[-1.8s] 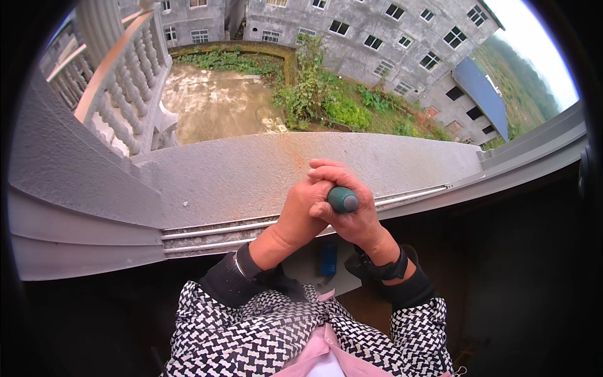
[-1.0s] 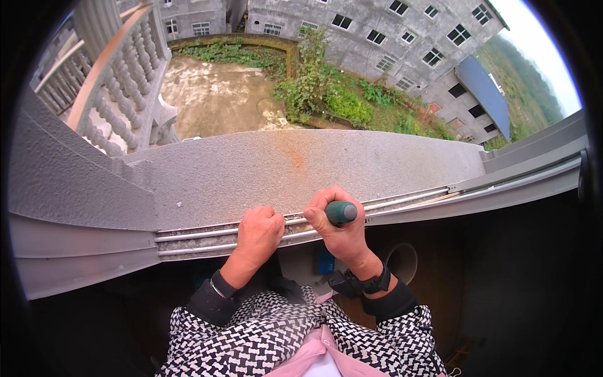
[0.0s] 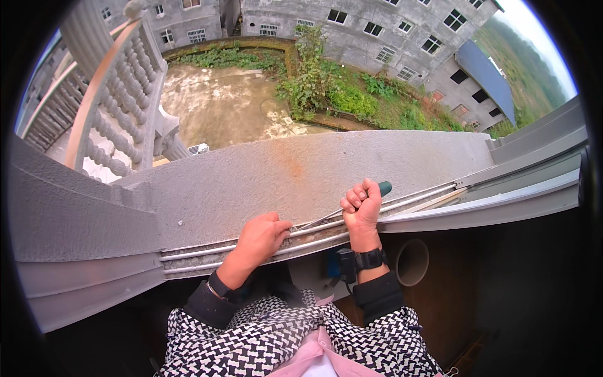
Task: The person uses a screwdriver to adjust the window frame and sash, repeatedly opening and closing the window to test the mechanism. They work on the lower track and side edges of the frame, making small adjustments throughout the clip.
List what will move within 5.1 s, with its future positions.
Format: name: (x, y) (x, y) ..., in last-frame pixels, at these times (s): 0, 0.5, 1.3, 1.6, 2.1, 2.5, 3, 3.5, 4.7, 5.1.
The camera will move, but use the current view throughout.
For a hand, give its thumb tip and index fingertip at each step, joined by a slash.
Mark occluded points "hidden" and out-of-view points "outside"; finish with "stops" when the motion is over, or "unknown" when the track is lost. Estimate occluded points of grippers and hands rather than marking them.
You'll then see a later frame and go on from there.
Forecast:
green-handled screwdriver: (345, 208) (340, 211) (348, 209) (319, 217) (351, 212) (311, 219) (350, 215) (310, 221) (332, 226) (335, 224)
left hand: (286, 234)/(289, 226) (283, 236)/(290, 227) (270, 239)/(269, 236) (272, 237)/(274, 233) (253, 238)/(251, 237) (257, 244)/(257, 241) (236, 244)/(234, 241) (241, 247)/(239, 246) (199, 246)/(190, 230) (199, 251)/(191, 236)
right hand: (366, 178)/(366, 191) (360, 181)/(360, 194) (366, 181)/(369, 190) (337, 192)/(340, 203) (373, 186)/(377, 196) (332, 193)/(335, 204) (375, 189)/(378, 199) (318, 212)/(311, 214) (346, 216)/(336, 214) (346, 217)/(338, 215)

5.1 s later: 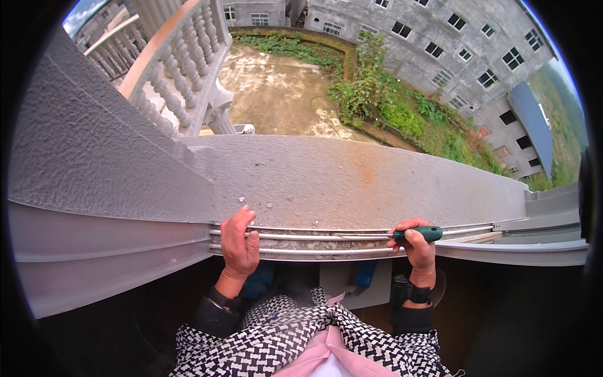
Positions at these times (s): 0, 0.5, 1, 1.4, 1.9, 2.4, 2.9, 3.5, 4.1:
green-handled screwdriver: (396, 236) (356, 221) (300, 234) (293, 237) (323, 216) (317, 230) (311, 197) (280, 232) (288, 231)
left hand: (257, 231)/(252, 213) (235, 279)/(223, 255) (286, 243)/(281, 221) (290, 241)/(285, 220) (149, 284)/(128, 272) (155, 268)/(153, 241) (151, 270)/(156, 249) stops
right hand: (407, 231)/(400, 228) (373, 218)/(368, 214) (289, 239)/(285, 225) (307, 246)/(294, 230) (334, 224)/(323, 214) (334, 237)/(318, 229) (323, 211)/(313, 195) (291, 235)/(275, 224) (301, 238)/(286, 229)

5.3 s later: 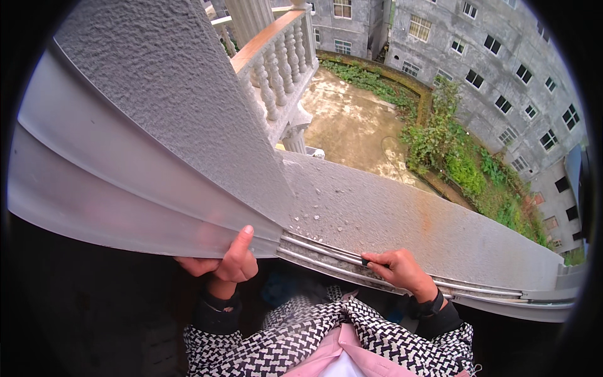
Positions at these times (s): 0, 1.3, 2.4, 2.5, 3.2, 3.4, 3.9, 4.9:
green-handled screwdriver: (364, 260) (364, 256) (353, 255) (349, 252) (343, 252) (358, 244) (344, 250) (383, 264)
right hand: (368, 267)/(362, 257) (370, 260)/(365, 251) (358, 259)/(354, 250) (355, 257)/(350, 248) (353, 256)/(350, 247) (363, 250)/(360, 241) (351, 253)/(348, 245) (391, 268)/(387, 260)

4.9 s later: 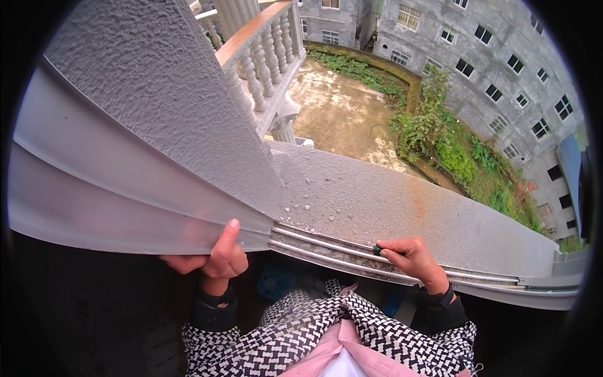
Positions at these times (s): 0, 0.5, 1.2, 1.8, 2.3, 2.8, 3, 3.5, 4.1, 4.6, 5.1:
green-handled screwdriver: (376, 250) (411, 260) (370, 258) (337, 245) (367, 257) (362, 233) (363, 261) (346, 254) (349, 259) (354, 274) (424, 280)
right hand: (384, 253)/(380, 245) (419, 265)/(418, 257) (377, 266)/(374, 256) (345, 250)/(341, 242) (372, 262)/(369, 252) (363, 243)/(358, 235) (370, 263)/(366, 252) (355, 262)/(352, 252) (358, 266)/(353, 256) (361, 282)/(358, 272) (428, 289)/(427, 278)

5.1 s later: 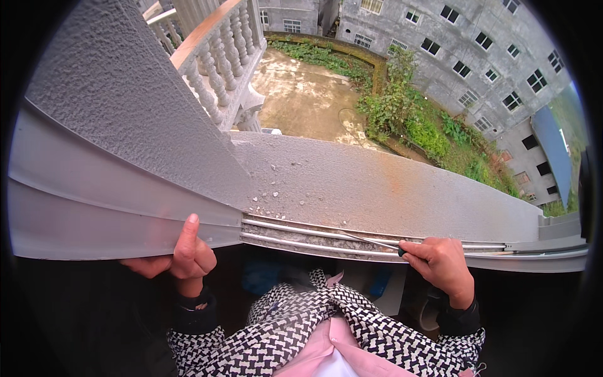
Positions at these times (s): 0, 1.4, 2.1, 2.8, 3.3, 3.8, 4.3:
green-handled screwdriver: (400, 250) (349, 237) (366, 242) (422, 240) (405, 237) (435, 238) (441, 243)
left hand: (179, 235)/(192, 216) (178, 229)/(188, 205) (181, 227)/(191, 204) stops
right hand: (406, 258)/(403, 248) (370, 256)/(374, 257) (391, 262)/(394, 265) (438, 242)/(439, 245) (429, 240)/(430, 243) (452, 239)/(451, 240) (456, 241)/(454, 244)

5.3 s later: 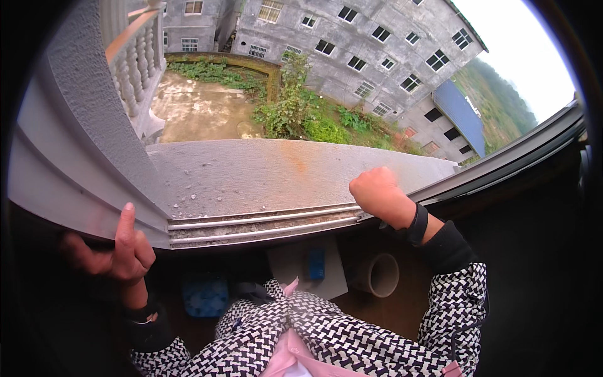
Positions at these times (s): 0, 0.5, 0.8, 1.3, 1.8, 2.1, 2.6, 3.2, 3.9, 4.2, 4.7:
green-handled screwdriver: (352, 203) (313, 204) hidden hidden hidden hidden hidden (324, 191) (343, 192) (354, 182) (319, 211)
left hand: (115, 235)/(123, 205) (119, 233)/(126, 204) (115, 236)/(123, 202) (126, 234)/(130, 207) (119, 233)/(127, 204) (117, 233)/(126, 202) (113, 233)/(122, 204) (235, 241)/(248, 225) (196, 238)/(199, 225) (196, 238)/(199, 223) (197, 237)/(197, 220)
right hand: (363, 193)/(364, 196) (332, 199)/(333, 199) (293, 199)/(296, 199) (291, 200)/(295, 201) (334, 205)/(336, 205) (280, 218)/(284, 218) (325, 211)/(328, 212) (331, 192)/(331, 192) (319, 194)/(334, 199) (322, 181)/(335, 190) (294, 209)/(311, 209)

